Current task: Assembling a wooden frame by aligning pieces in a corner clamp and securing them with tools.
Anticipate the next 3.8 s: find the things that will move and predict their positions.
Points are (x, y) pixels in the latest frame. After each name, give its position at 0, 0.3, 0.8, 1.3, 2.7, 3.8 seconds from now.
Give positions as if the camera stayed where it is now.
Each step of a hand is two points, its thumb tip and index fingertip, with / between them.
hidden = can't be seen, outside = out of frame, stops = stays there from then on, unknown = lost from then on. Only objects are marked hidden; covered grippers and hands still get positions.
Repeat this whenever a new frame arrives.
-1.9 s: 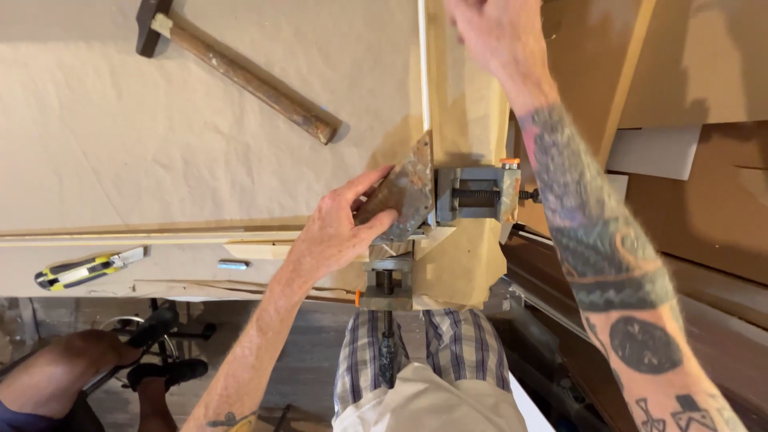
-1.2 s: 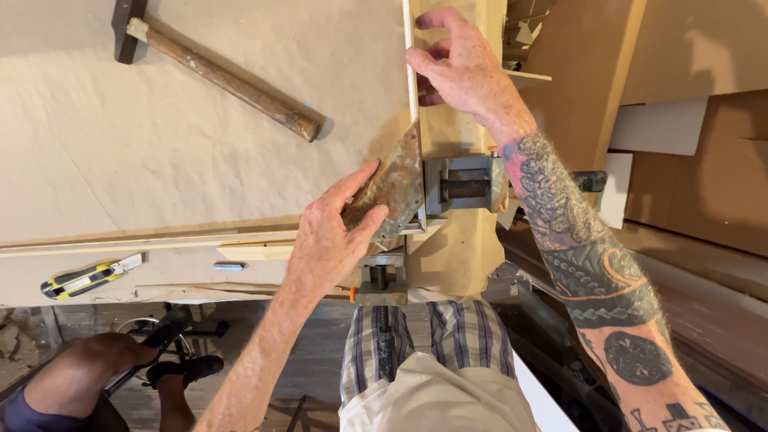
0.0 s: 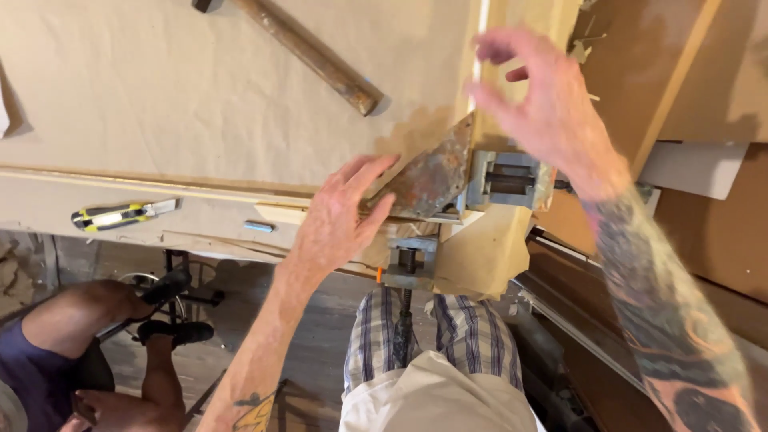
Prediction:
thin wooden frame strip: (168, 186) (160, 188) (200, 197) (193, 199) (228, 199) (228, 199)
mitred wood spacer block: (300, 216) (340, 220) (355, 227) (387, 229) stops
left hand: (399, 200)/(398, 161) (375, 210)/(382, 190) (345, 236)/(364, 228) (369, 237)/(396, 237) (380, 241)/(421, 229) (394, 228)/(428, 231)
right hand: (468, 95)/(473, 54) (428, 210)/(414, 155) (514, 220)/(520, 196) (431, 309)/(442, 291) (397, 347)/(415, 331) (408, 343)/(390, 332)

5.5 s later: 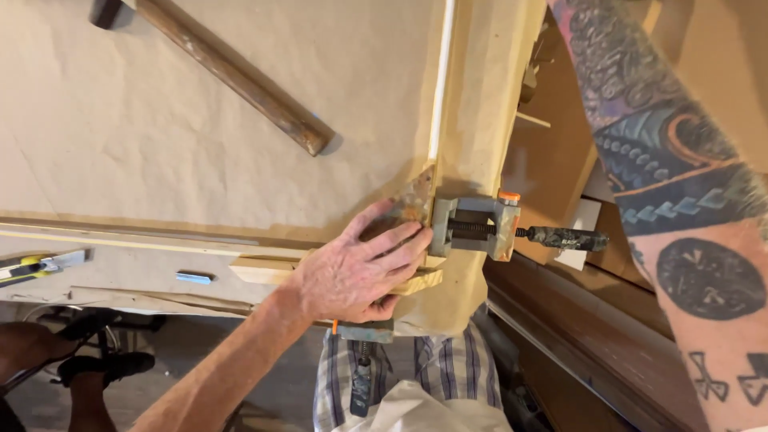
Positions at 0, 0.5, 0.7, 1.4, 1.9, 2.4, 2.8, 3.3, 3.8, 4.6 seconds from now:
black clamp screw handle: (568, 239) (568, 239) (568, 239) (566, 233) (561, 237) (561, 230) (564, 228) (566, 230) (566, 230) (556, 225)
left hand: (399, 295)/(418, 249) (400, 283)/(421, 252) (404, 282)/(413, 257) (408, 274)/(416, 251) (407, 271)/(423, 249) (406, 285)/(422, 253) (404, 283)/(419, 255) (392, 292)/(417, 255) (397, 293)/(411, 265) (397, 283)/(408, 256)

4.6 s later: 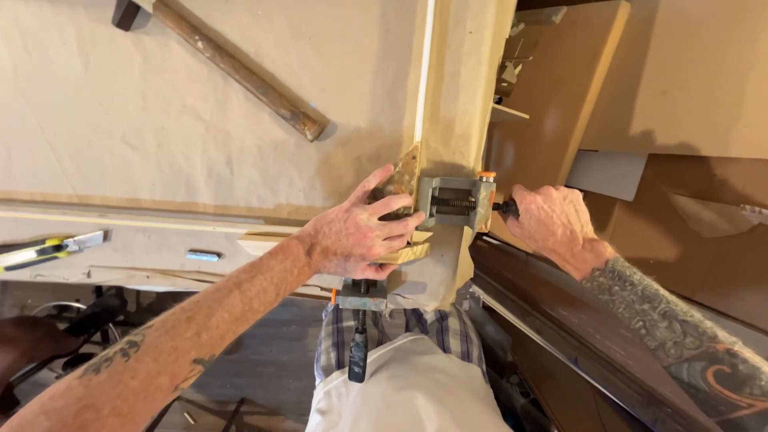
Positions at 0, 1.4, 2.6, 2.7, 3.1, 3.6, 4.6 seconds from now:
black clamp screw handle: (534, 210) (530, 211) (518, 225) (518, 225) (518, 225) (518, 225) hidden
black clamp screw handle: (358, 356) (358, 356) (358, 357) (355, 358) (369, 372) stops
thin wooden frame strip: (150, 221) (150, 221) hidden hidden hidden (287, 235) (278, 238)
mitred wood spacer block: (282, 245) (282, 245) (282, 245) (282, 245) (282, 245) (330, 259) (315, 262)
left hand: (394, 259)/(403, 234) (391, 264)/(393, 236) (385, 268)/(404, 240) (386, 268)/(405, 238) (388, 267)/(410, 236) (284, 243)/(294, 239) (287, 243)/(298, 239)
right hand: (515, 221)/(528, 215) (500, 226)/(521, 210) (378, 354)/(341, 355) (373, 356)/(340, 359) (342, 340)/(406, 336) (342, 275)/(408, 264) (351, 273)/(384, 262)

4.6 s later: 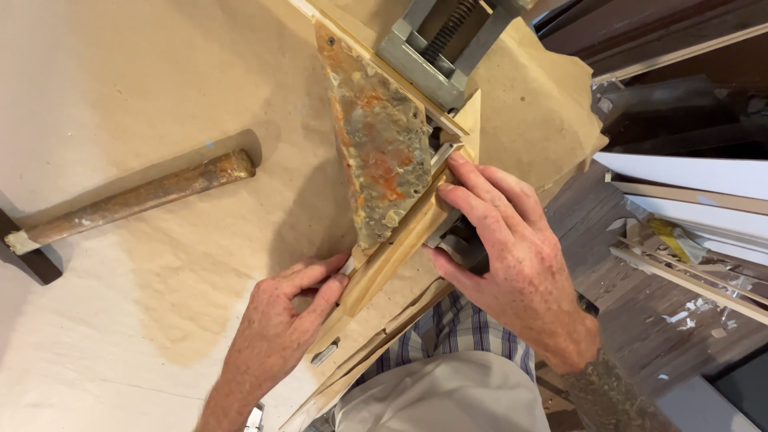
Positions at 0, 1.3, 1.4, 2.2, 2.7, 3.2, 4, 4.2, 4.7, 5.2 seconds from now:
thin wooden frame strip: (346, 271) (337, 281) (337, 280) (282, 343) stops
mitred wood spacer block: (394, 258) (393, 252) (394, 251) (395, 253) (380, 277) (401, 256) (400, 255) (400, 256) (416, 248) (415, 250)
left hand: (342, 280)/(353, 259) (344, 277)/(354, 259) (344, 277)/(354, 259) (347, 264)/(335, 236) (429, 215)/(452, 149) (432, 219)/(451, 151) (437, 217)/(453, 147) (431, 219)/(448, 157) (442, 221)/(447, 160) (442, 223)/(458, 150)
right hand: (429, 238)/(443, 188) (430, 243)/(444, 189) (430, 244)/(445, 189) (438, 244)/(444, 187) (431, 247)/(446, 186) (423, 242)/(459, 180) (432, 233)/(471, 149) (432, 234)/(470, 149) (441, 230)/(479, 144) (445, 229)/(478, 148)

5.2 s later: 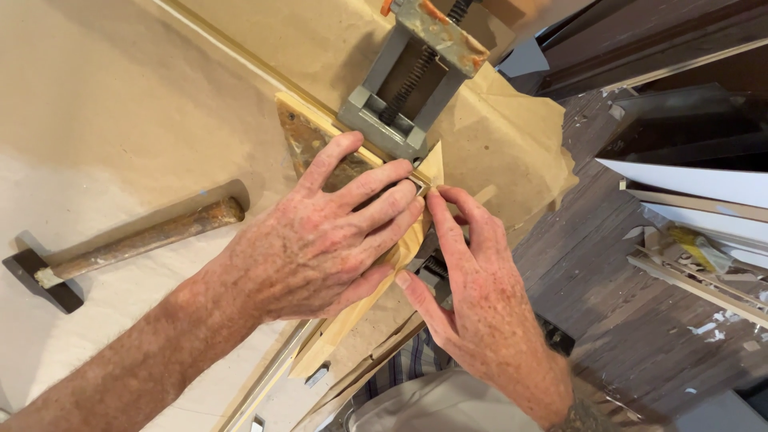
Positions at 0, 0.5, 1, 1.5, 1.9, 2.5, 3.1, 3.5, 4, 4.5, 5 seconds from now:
black clamp screw handle: (556, 337) (556, 337) (556, 337) (556, 337) (556, 337) (556, 337) (556, 337) (541, 333) (536, 330) stops
mitred wood spacer block: (366, 298) (363, 297) (363, 299) (364, 296) (359, 298) (366, 294) (359, 302) (346, 311) (349, 304) (348, 303) (357, 301)
left hand: (400, 267)/(413, 200) (400, 267)/(412, 200) (403, 265)/(417, 210) (407, 257)/(425, 212) (402, 256)/(424, 207) (406, 257)/(428, 208) (395, 268)/(427, 219) (394, 264)/(419, 217) stops
right hand: (403, 272)/(433, 196) (405, 271)/(439, 193) (405, 273)/(436, 198) (405, 273)/(442, 195) (401, 276)/(436, 199) (442, 233)/(441, 177) (602, 286)/(577, 286) (534, 352)/(551, 318) (537, 340)/(534, 314) (550, 332)/(529, 324) (529, 336)/(518, 320)

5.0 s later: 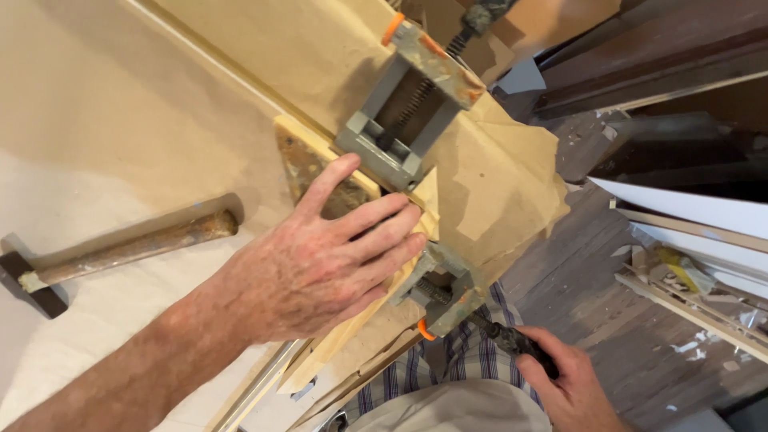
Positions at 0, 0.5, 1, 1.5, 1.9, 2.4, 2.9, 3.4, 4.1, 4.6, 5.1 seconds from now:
black clamp screw handle: (526, 348) (528, 347) (511, 344) (501, 337) (501, 332) (510, 327) (520, 327) (519, 334) (511, 328) (518, 345) (527, 363)
mitred wood spacer block: (358, 322) (380, 285) stops
left hand: (388, 295)/(421, 240) (427, 294)/(420, 196) (379, 188)/(360, 180) (380, 174)/(330, 93) (370, 164)/(330, 91) (449, 235)/(408, 178) (414, 205)/(435, 152) (375, 255)/(366, 248) (389, 148)/(301, 81) (510, 307)/(486, 294) (312, 383)/(301, 374)
right hand: (523, 358)/(512, 340) (512, 357)/(500, 341) (486, 354)/(489, 323) (489, 351)/(524, 368) (490, 368)/(524, 382) (481, 360)/(521, 366) (477, 357)/(520, 356) (473, 340)/(476, 332) (491, 343)/(524, 340) (537, 346)/(520, 317) outside/(392, 419)

